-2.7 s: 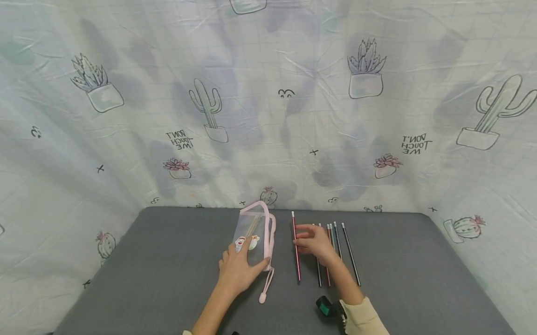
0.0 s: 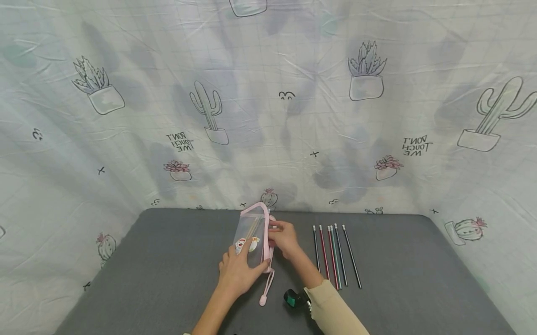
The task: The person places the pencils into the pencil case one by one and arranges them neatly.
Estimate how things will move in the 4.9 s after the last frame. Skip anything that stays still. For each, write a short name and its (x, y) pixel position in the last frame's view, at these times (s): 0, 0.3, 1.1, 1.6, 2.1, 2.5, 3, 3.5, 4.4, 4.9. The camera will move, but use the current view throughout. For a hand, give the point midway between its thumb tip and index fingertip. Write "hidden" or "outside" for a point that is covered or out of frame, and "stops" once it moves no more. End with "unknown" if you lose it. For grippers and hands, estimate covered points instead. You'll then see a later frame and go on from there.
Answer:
right hand: (265, 230) (265, 231) (272, 232) (282, 233) (287, 237) (294, 234) (308, 232) (312, 235) (308, 246) (308, 248)

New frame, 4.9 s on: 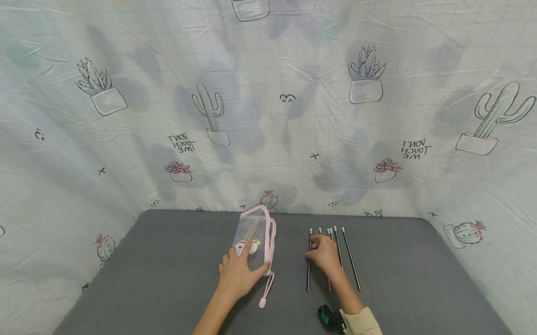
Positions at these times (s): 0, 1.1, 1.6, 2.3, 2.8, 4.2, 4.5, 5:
dark blue pencil with white eraser: (309, 260) (306, 255) (298, 252) (288, 250) (279, 247) (269, 243) hidden hidden
right hand: (308, 250) (305, 245) (298, 242) (286, 239) (276, 235) (266, 234) (267, 235) (273, 237)

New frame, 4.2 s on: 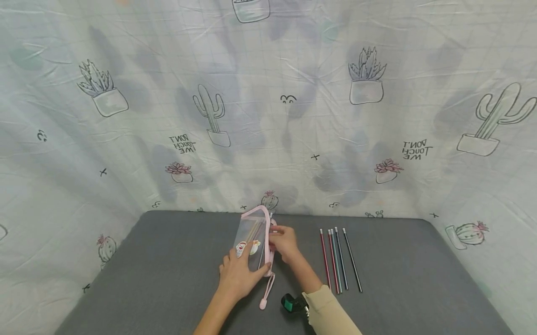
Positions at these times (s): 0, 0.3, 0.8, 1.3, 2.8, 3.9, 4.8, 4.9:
right hand: (267, 235) (267, 235) (274, 238) (285, 240) (318, 241) (318, 249) stops

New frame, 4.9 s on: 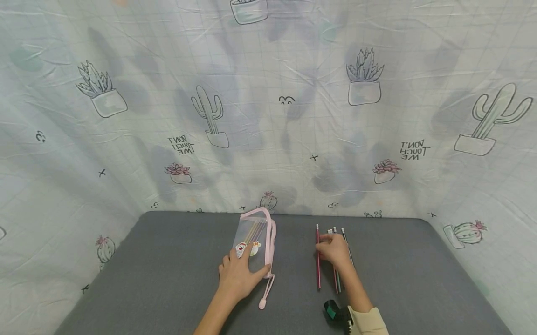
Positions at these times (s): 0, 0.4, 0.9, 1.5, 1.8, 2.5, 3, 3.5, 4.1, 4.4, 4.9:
red pencil with white eraser: (318, 257) (314, 254) (306, 253) (296, 254) (290, 253) (276, 249) (275, 243) (271, 243) hidden hidden hidden
right hand: (317, 246) (313, 242) (305, 241) (294, 242) (287, 241) (274, 235) (272, 231) (269, 232) (267, 234) (269, 234) (279, 238)

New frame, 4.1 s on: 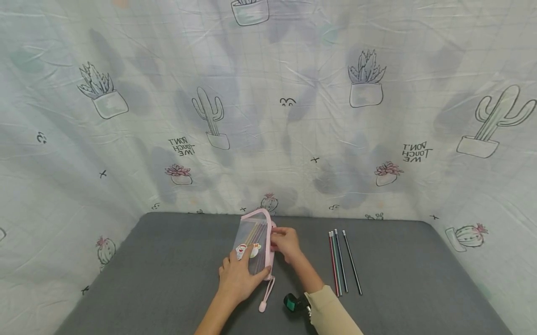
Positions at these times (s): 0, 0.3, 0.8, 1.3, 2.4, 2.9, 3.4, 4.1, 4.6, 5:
red pencil with white eraser: (334, 263) (334, 263) (334, 263) (334, 263) (334, 263) (333, 265) (329, 265) (322, 266) (319, 267) (314, 267)
right hand: (268, 236) (270, 236) (279, 240) (290, 243) (322, 237) (326, 240) (323, 246) (316, 254) (315, 254) (309, 254)

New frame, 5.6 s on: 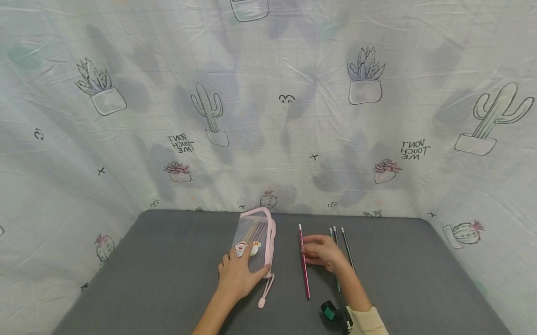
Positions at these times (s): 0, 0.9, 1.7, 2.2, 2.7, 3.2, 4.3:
red pencil with white eraser: (305, 262) (286, 256) (274, 247) (273, 244) (270, 244) hidden hidden
right hand: (300, 247) (283, 242) (272, 233) (271, 230) (268, 233) (267, 234) (281, 240)

